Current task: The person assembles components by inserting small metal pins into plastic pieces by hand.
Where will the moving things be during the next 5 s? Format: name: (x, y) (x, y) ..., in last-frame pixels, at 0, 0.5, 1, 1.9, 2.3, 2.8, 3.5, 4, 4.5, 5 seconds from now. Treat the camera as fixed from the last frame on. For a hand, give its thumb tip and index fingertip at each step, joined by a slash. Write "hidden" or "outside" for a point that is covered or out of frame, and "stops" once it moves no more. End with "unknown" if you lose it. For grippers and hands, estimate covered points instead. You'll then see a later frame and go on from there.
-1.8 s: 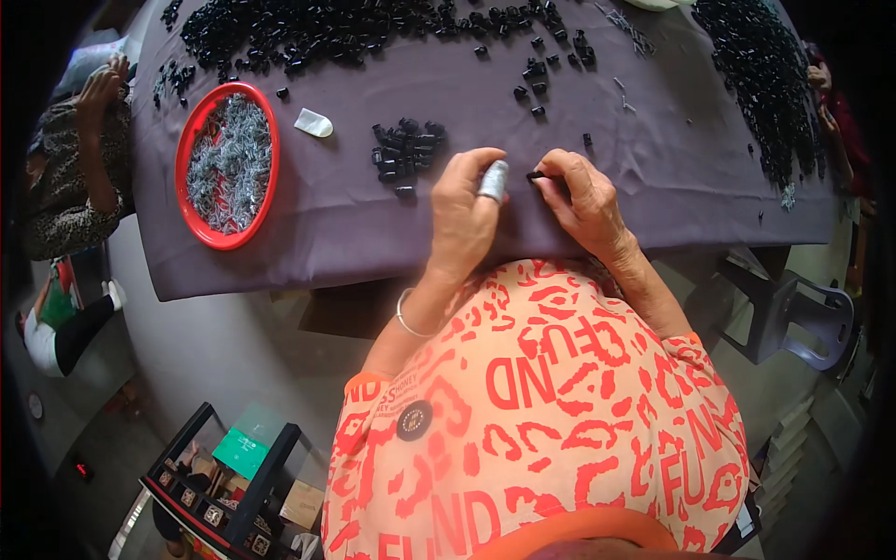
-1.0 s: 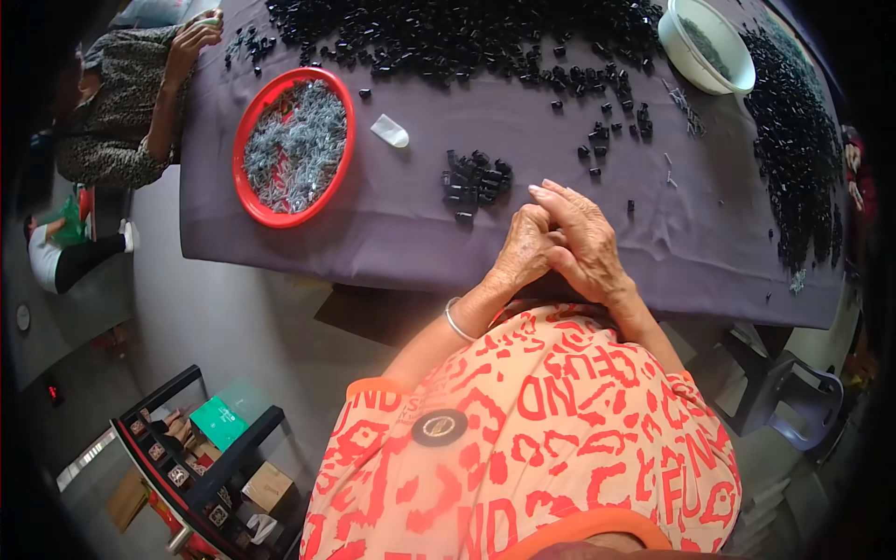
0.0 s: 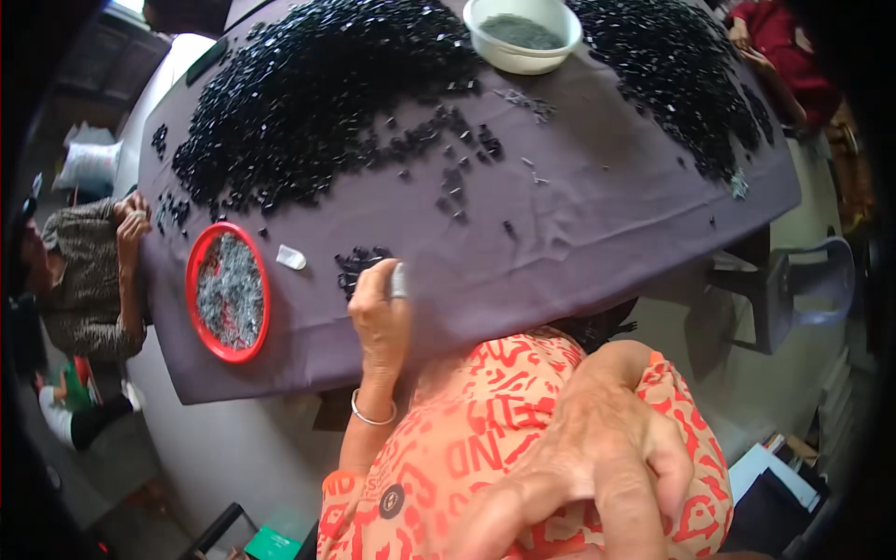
black plastic clip half: (508, 227) (508, 227) (508, 227) (508, 227) (508, 227) hidden hidden hidden (471, 248) (472, 257)
small metal spring pin: hidden hidden hidden hidden hidden hidden hidden hidden (496, 214) (488, 242)
left hand: (394, 274)/(391, 261) (379, 268)/(371, 250) (439, 269)/(438, 252) (454, 257)/(455, 238) (483, 247)/(489, 226) (510, 235)/(507, 219) (506, 241)/(503, 228) (495, 246)/(491, 236) (466, 257)/(471, 239) (461, 266)/(464, 253)
right hand: (670, 547)/outside (690, 526)/outside (734, 492)/(691, 520) (537, 359)/(541, 352) (577, 311)/(574, 296) (599, 283)/(595, 276) (593, 368)/(591, 362) (533, 161)/(539, 155) (503, 214)/(498, 207) (497, 241)/(493, 236)

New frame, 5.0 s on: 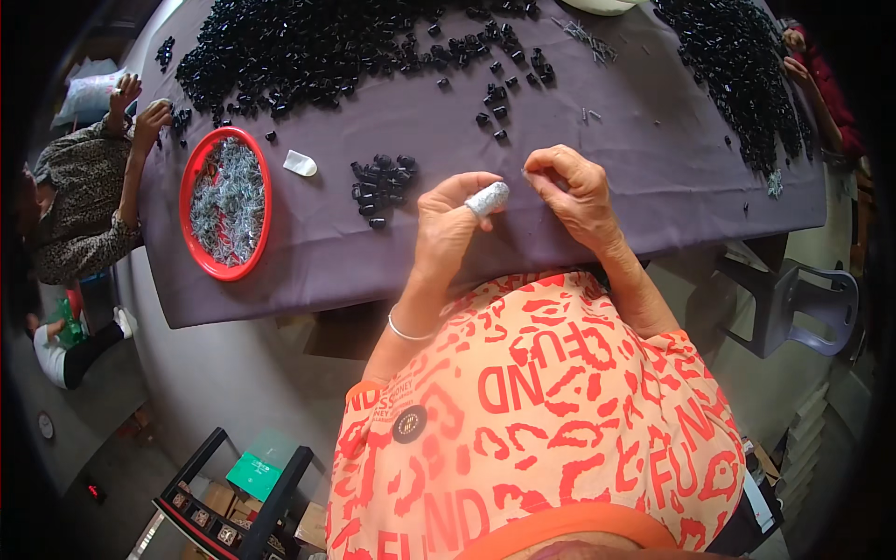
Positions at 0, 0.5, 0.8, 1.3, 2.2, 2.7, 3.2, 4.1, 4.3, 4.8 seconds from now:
black plastic clip half: (511, 184) (513, 195) (509, 203) (504, 203) (494, 197) (486, 191) (488, 196) (488, 194) (491, 200) (494, 210)
black plastic clip half: (483, 119) (483, 119) (483, 119) (483, 119) (483, 119) (483, 119) (483, 119) (527, 174) (524, 197) (520, 206)
black plastic clip half: (501, 136) (501, 136) (501, 136) (501, 136) (501, 136) (504, 134) (510, 137) (521, 142) stops
small metal spring pin: (525, 172) (520, 195) (516, 203) (510, 203) (503, 199) (498, 192) (500, 196) (498, 190) (501, 196) (506, 207)
left hand: (493, 193)/(498, 180) (498, 200)/(505, 184) (498, 207)/(504, 195) (494, 208)/(502, 197) (491, 204)/(497, 193) (479, 202)/(483, 186) (473, 199)/(484, 193) (469, 196)/(482, 186) (473, 200)/(485, 191) (482, 214)/(491, 205)
right hand: (535, 174)/(532, 167) (532, 197)/(532, 188) (529, 204)/(528, 197) (525, 205)/(519, 198) (516, 195)/(513, 190) (518, 140)/(512, 125) (509, 133)/(505, 118) (530, 183)/(527, 164) (532, 205)/(528, 185) (530, 215)/(527, 199)

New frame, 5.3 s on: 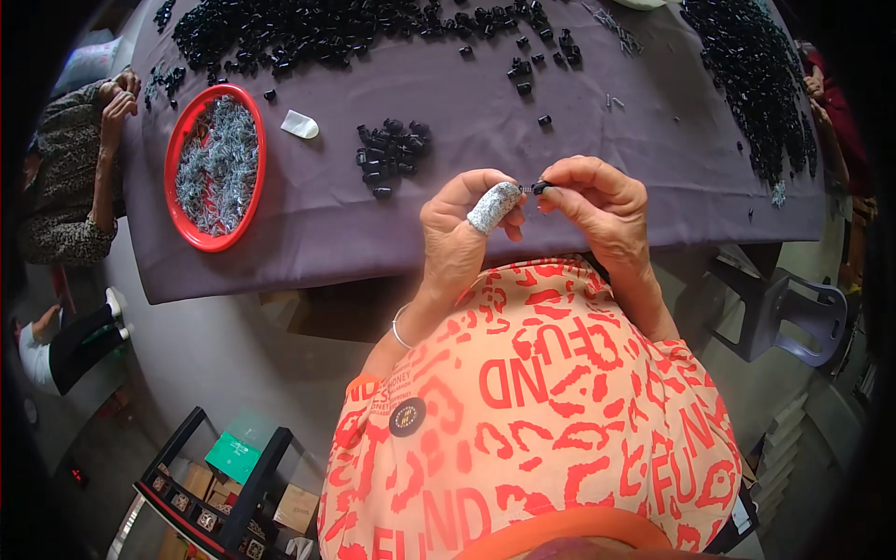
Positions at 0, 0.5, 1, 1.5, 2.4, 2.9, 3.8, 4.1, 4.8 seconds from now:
black plastic clip half: (542, 188) (532, 188) (525, 173) hidden hidden hidden hidden hidden hidden
black plastic clip half: (545, 120) (545, 120) (545, 120) (545, 120) (545, 120) (545, 120) (552, 159) (550, 161) (514, 162)
left hand: (505, 193)/(511, 183) (511, 192)/(513, 183) (507, 184)/(512, 172) (500, 186)/(504, 173) (518, 183)/(518, 182) (503, 195)/(493, 177) (527, 166)/(537, 157) (527, 168)/(544, 167) (501, 172)/(506, 164)
right hand: (550, 196)/(548, 177) (543, 201)/(542, 186) (531, 187)/(532, 172) (527, 182)/(520, 170) (525, 200)/(505, 153) (467, 212)/(451, 163) (562, 162)/(559, 153) (554, 172)/(553, 158) (582, 137)/(583, 131)

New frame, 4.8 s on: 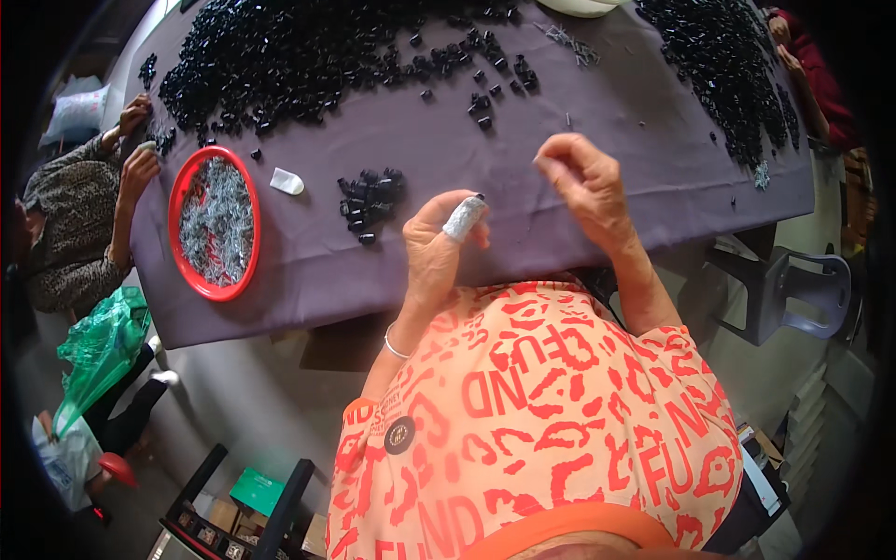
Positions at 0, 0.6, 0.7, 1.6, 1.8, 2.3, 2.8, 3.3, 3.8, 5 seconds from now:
black plastic clip half: (480, 197) (484, 218) (483, 221) (478, 219) (475, 214) (475, 216) (474, 212) (476, 210) (484, 216) (497, 229)
black plastic clip half: (484, 123) (484, 123) (484, 123) (484, 123) (484, 123) (492, 121) (504, 151) (509, 170) (514, 193) (504, 228)
small metal spring pin: (535, 162) (489, 218) (486, 221) (481, 217) (478, 212) (484, 215) (483, 208) (483, 204) (493, 210) hidden
left hand: (471, 207)/(476, 198) (476, 225)/(474, 211) (475, 228)/(474, 215) (471, 229)/(479, 218) (473, 225)/(479, 215) (471, 227)/(476, 218) (469, 222)/(472, 215) (468, 218)/(472, 213) (478, 225)/(480, 218) (492, 238)/(496, 226)
right hand: (547, 160)/(547, 155) (503, 216)/(499, 211) (501, 221)/(497, 214) (492, 219)/(485, 215) (489, 216)/(483, 210) (508, 126)/(498, 110) (513, 160)/(506, 144) (519, 160)/(506, 146) (519, 198)/(514, 183) (515, 234)/(502, 222)

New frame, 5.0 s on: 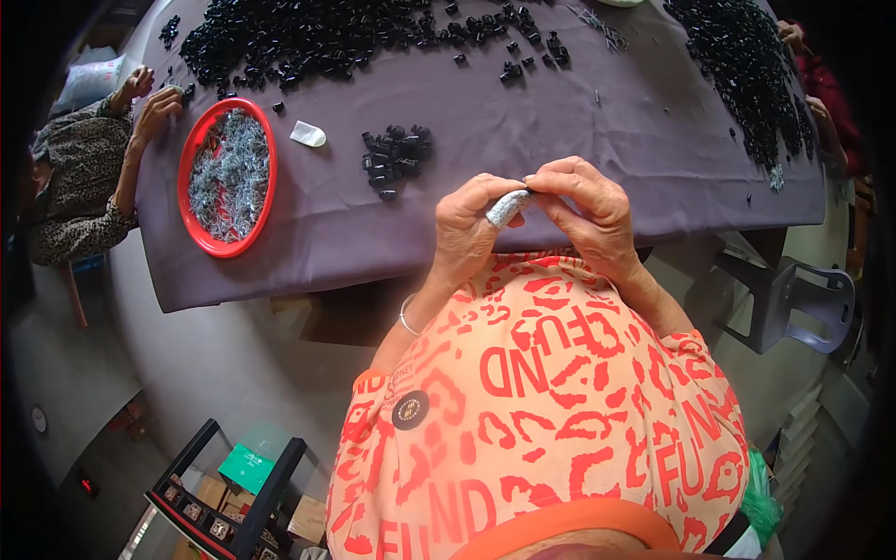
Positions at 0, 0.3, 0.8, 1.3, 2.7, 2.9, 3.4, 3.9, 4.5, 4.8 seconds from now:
black plastic clip half: hidden hidden hidden hidden (528, 104) (528, 104) (515, 121) (502, 140) (514, 165) (525, 155)
small metal spring pin: hidden hidden hidden hidden hidden hidden hidden (585, 113) (526, 166) (565, 130)
left hand: (518, 204)/(523, 191) (505, 187)/(511, 174) (518, 180)/(510, 182) (501, 193)/(510, 185) (515, 126)/(511, 101) (499, 145)/(492, 118) (534, 105)/(536, 92) (478, 141)/(491, 128) (501, 170)/(507, 154) (532, 159)/(530, 145)
right hand: (541, 200)/(531, 185) (532, 185)/(524, 174) (529, 188)/(521, 166) (487, 215)/(471, 165) (588, 123)/(590, 121) (589, 118)/(590, 112) (592, 113)/(593, 106) (593, 114)/(592, 108) (541, 171)/(536, 160) (573, 135)/(570, 126)

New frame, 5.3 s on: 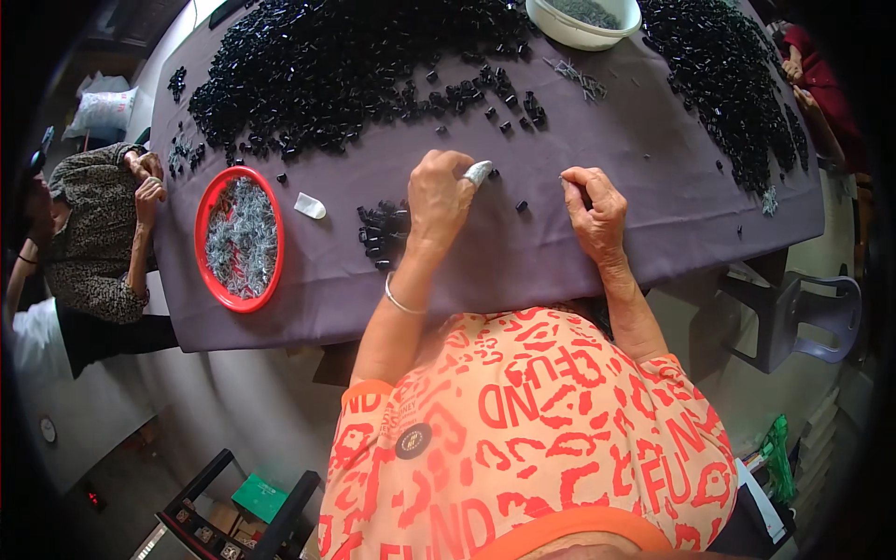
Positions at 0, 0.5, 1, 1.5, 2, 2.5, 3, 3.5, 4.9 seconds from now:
black plastic clip half: (522, 207) (522, 207) (522, 207) (522, 207) (522, 207) (522, 207) (522, 207) (532, 198) (519, 241)
black plastic clip half: hidden hidden hidden (485, 207) (493, 231) (494, 248) (491, 251) (484, 242) (494, 253)
small metal spring pin: (561, 176) (561, 174) (562, 174) (566, 170) (516, 226) (499, 243) (499, 248) (496, 238) (505, 246)
left hand: (473, 167)/(466, 158) (496, 168)/(493, 159) (479, 215)/(484, 198) (478, 218)/(472, 198) (484, 234)/(487, 223) (489, 255)/(489, 242) (491, 253)/(492, 245) (480, 245)/(484, 238) (490, 255)/(492, 246)
right hand: (569, 178)/(569, 173) (569, 175)/(568, 171) (568, 177)/(568, 172) (570, 175)/(572, 165) (530, 224)/(533, 217) (508, 250)/(508, 243) (511, 256)/(508, 247) (536, 200)/(533, 187) (523, 250)/(519, 236)

